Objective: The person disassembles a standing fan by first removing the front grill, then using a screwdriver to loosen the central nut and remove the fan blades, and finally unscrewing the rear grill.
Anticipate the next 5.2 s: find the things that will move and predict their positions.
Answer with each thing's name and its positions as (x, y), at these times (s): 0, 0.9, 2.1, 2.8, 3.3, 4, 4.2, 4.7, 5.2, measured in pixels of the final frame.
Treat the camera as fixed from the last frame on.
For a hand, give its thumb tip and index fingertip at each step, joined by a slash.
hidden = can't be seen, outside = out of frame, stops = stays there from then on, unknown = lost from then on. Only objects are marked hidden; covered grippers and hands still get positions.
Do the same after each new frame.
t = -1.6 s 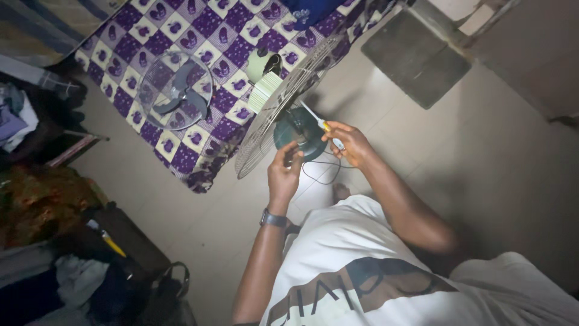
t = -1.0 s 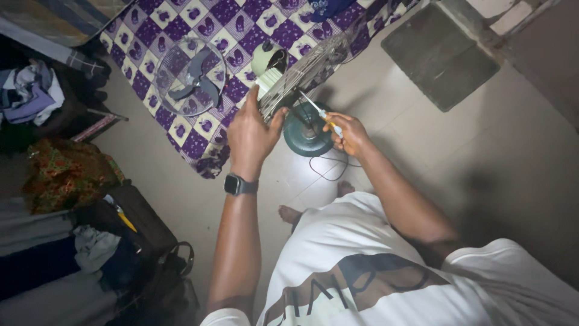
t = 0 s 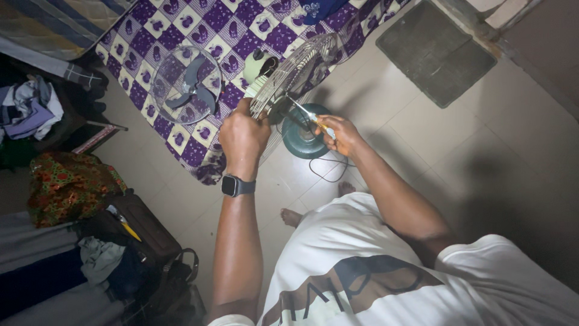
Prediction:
yellow and white screwdriver: (315, 119) (320, 108) (316, 112) (312, 113) (322, 118) (314, 112) stops
left hand: (265, 113)/(252, 102) (263, 115)/(251, 103) (265, 121)/(250, 103) (259, 125)/(252, 105) stops
right hand: (322, 120)/(316, 118) (329, 113)/(323, 109) (320, 120)/(321, 106) (310, 119)/(315, 115) (325, 111)/(314, 125) (322, 112)/(324, 124) (320, 115)/(320, 112) stops

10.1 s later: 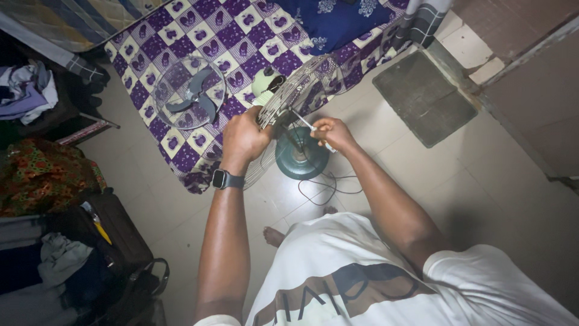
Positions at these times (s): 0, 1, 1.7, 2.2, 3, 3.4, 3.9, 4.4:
yellow and white screwdriver: (313, 129) (312, 126) (308, 125) (313, 133) (325, 151) (316, 162) (267, 196) hidden
small metal screw: hidden hidden hidden hidden (297, 120) (283, 130) (226, 174) (185, 185)
left hand: (272, 127)/(262, 109) (271, 130)/(262, 112) (271, 130)/(263, 113) (272, 129)/(265, 112) (272, 127)/(262, 111) (262, 129)/(247, 104) (216, 182)/(216, 175) (178, 192)/(177, 187)
right hand: (313, 135)/(313, 130) (308, 132)/(305, 121) (310, 131)/(305, 120) (296, 113)/(291, 111) (306, 121)/(298, 123) (294, 130)/(285, 132) (234, 168)/(234, 175) (191, 184)/(195, 190)

